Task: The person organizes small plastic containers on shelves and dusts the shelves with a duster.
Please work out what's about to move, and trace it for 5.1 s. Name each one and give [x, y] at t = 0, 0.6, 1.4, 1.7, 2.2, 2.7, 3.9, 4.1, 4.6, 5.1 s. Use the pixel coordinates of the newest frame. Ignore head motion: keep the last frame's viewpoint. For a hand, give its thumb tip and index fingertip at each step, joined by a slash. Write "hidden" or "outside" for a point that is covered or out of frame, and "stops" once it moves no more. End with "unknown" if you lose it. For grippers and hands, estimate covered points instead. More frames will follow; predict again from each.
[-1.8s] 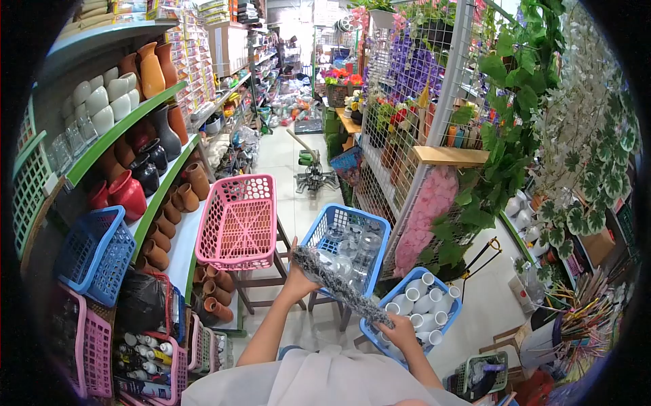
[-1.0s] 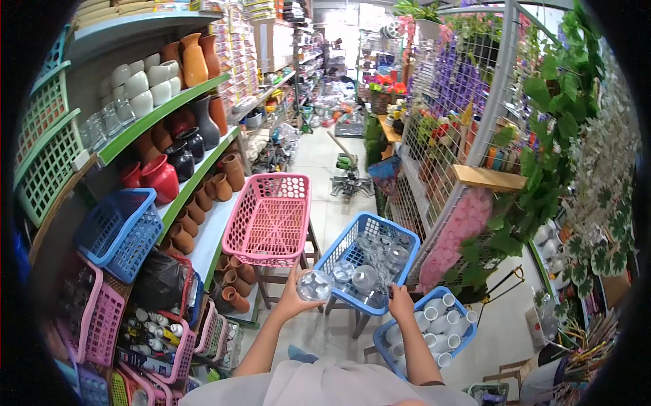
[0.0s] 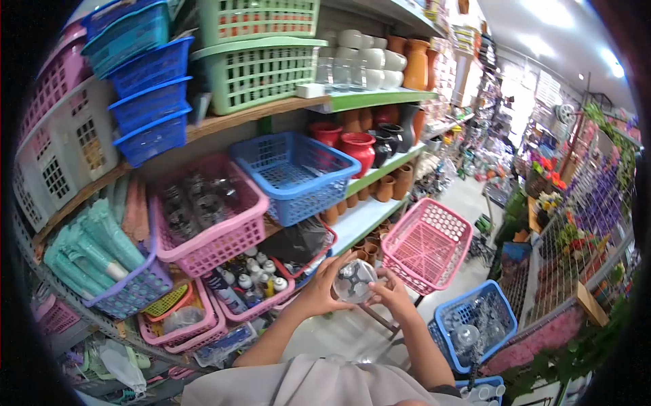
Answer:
gray fluffy duster: [482, 333] [482, 333] [482, 333] [482, 333] [482, 333] [482, 333] [482, 333] [482, 333] [485, 330] [498, 344]
small clear round plastic container: [354, 281] [227, 171] [219, 171] [222, 174] [221, 177] [221, 188] hidden hidden hidden hidden
left hand: [354, 309]/[348, 251] [216, 185]/[213, 173] [226, 211]/[213, 197] [226, 205]/[214, 192] [225, 204]/[213, 192] [225, 205]/[213, 192] [406, 284]/[417, 266] [435, 301]/[444, 291] [463, 322]/[469, 316] [459, 347]/[474, 327]
right hand: [371, 284]/[369, 274] [236, 169]/[248, 160] [222, 166]/[232, 155] [223, 169]/[231, 156] [219, 182]/[216, 165] [226, 198]/[227, 194] [426, 281]/[428, 276] [463, 328]/[465, 328] [472, 358]/[481, 358] [478, 380]/[486, 380]

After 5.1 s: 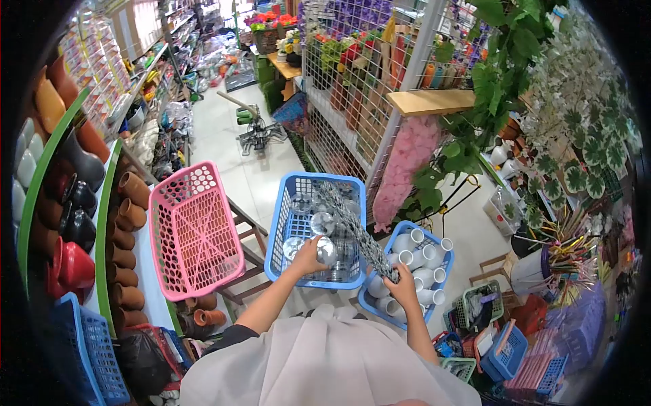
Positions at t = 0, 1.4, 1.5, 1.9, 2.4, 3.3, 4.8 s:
gray fluffy duster: [360, 234] [362, 250] [362, 252] [358, 257] [331, 260] [330, 258] [318, 258]
small clear round plastic container: hidden hidden hidden [300, 230] [281, 231] [275, 244] [252, 233]
left hand: [329, 271]/[319, 237] [323, 262]/[321, 233] [322, 262]/[319, 234] [299, 231]/[302, 227] [266, 233]/[281, 226] [282, 262]/[272, 232] [250, 238]/[243, 227]
right hand: [385, 279]/[393, 268] [379, 300]/[388, 290] [378, 302]/[388, 293] [377, 303]/[386, 292] [368, 302]/[371, 285] [372, 299]/[373, 283] [358, 302]/[360, 288]

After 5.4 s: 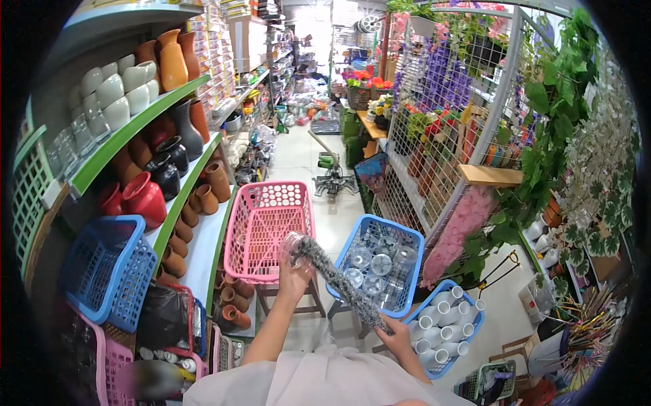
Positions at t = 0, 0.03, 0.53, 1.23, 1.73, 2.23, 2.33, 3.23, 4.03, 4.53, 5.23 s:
gray fluffy duster: [343, 285] [341, 285] [304, 312] [290, 320] [356, 284] [370, 265] [367, 261] [340, 352] stops
small clear round plastic container: [295, 249] [292, 251] [287, 293] [280, 328] [275, 319] [252, 308] [246, 308] [114, 371] [83, 326] [85, 326] hidden
left hand: [283, 252]/[296, 240] [280, 254]/[294, 242] [259, 290]/[290, 285] [264, 323]/[291, 323] [250, 318]/[287, 318] [228, 309]/[264, 304] [223, 310]/[257, 303] outside/[113, 392] unknown
right hand: [374, 331]/[379, 315] [372, 331]/[376, 316] [343, 356]/[347, 338] [326, 367]/[332, 352] [362, 322]/[377, 311] [382, 297]/[380, 287] [371, 290]/[371, 279] [125, 377]/[108, 347] [83, 330]/[81, 320] [90, 334]/[87, 323] [78, 331]/[75, 324]

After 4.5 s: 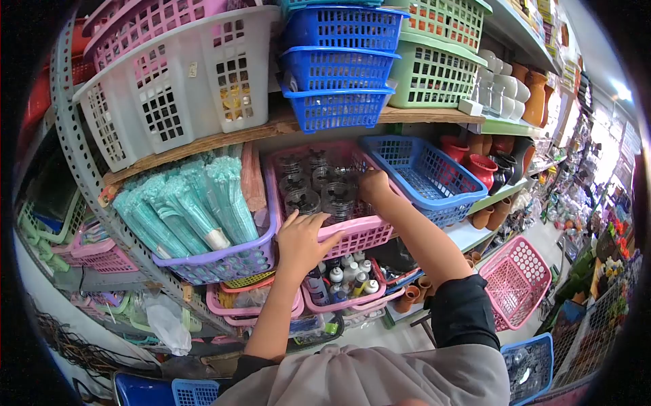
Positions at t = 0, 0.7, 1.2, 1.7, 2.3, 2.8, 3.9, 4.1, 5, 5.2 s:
gray fluffy duster: [529, 371] [529, 371] [533, 368] [536, 366] [532, 371] [538, 392] [528, 398] [529, 394] [533, 381] [528, 382]
small clear round plastic container: hidden hidden hidden hidden hidden hidden hidden [503, 363] [547, 347] [549, 337]
left hand: [340, 233]/[327, 215] [337, 228]/[331, 215] [484, 276]/[488, 272] [515, 364]/[518, 362] [509, 374]/[511, 371] [513, 361]/[518, 357] [498, 368]/[505, 359] [494, 371]/[506, 358] [551, 336]/[549, 344] [551, 328]/[550, 337]
right hand: [361, 191]/[366, 184] [387, 183]/[389, 178] [522, 276]/[523, 274] [521, 384]/[519, 389] [506, 394]/[505, 401] outside outside outside outside outside

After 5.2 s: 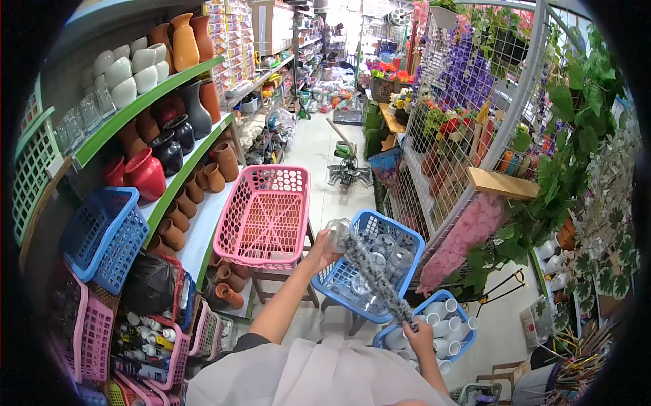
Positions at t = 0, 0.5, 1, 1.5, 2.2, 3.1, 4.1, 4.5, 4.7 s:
gray fluffy duster: [376, 278] [382, 279] [402, 272] [397, 277] [390, 278] [365, 274] [376, 257] [378, 255] [366, 256]
small clear round plastic container: [340, 234] [355, 241] [354, 252] [360, 258] [346, 235] [359, 245] [344, 245] [321, 257] [301, 268]
left hand: [328, 229]/[345, 231] [344, 234]/[358, 236] [346, 243]/[353, 243] [354, 266]/[357, 245] [339, 236]/[340, 224] [340, 239]/[367, 241] [326, 243]/[355, 245] [306, 254]/[328, 254] [289, 271]/[301, 262]
right hand: [402, 324]/[406, 321] [408, 326]/[413, 323] [417, 320]/[421, 318] [420, 318]/[425, 314] [406, 325]/[409, 326] [393, 315]/[400, 311] [393, 303]/[401, 302] [385, 293]/[394, 280] [371, 288]/[379, 275]

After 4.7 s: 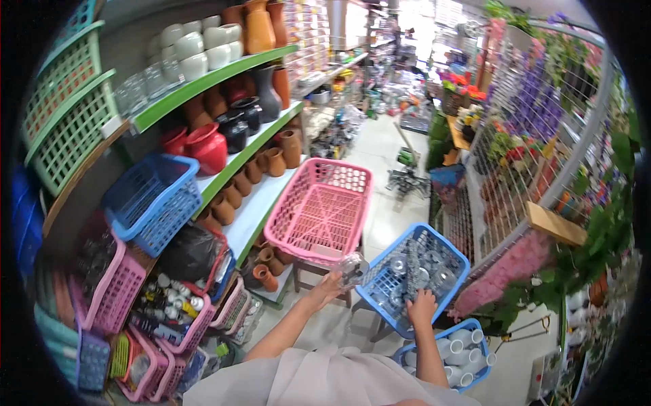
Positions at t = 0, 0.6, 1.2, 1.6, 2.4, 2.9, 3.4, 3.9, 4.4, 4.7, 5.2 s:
gray fluffy duster: [413, 270] [417, 275] [417, 275] [417, 275] [417, 275] [417, 275] [417, 275] [417, 275] [417, 275] [417, 275] [416, 284]
small clear round plastic container: [351, 270] [211, 299] [82, 272] [98, 247] [104, 249] [110, 254] [112, 252] [117, 251] hidden hidden hidden
left hand: [339, 272]/[351, 265] [211, 314]/[212, 289] [99, 295]/[70, 259] [100, 280]/[100, 274] [99, 281]/[100, 277] [99, 281]/[100, 277] [96, 280]/[102, 275] [95, 281]/[100, 276] [119, 278]/[113, 273] [280, 288]/[282, 275] [387, 307]/[389, 301]
right hand: [409, 303]/[420, 292] [230, 307]/[218, 284] [89, 288]/[80, 251] [108, 257]/[94, 235] [120, 263]/[98, 244] [126, 266]/[102, 244] [123, 263]/[109, 245] [126, 265]/[121, 253] [133, 274]/[135, 268] [364, 293]/[366, 294] [413, 325]/[422, 326]

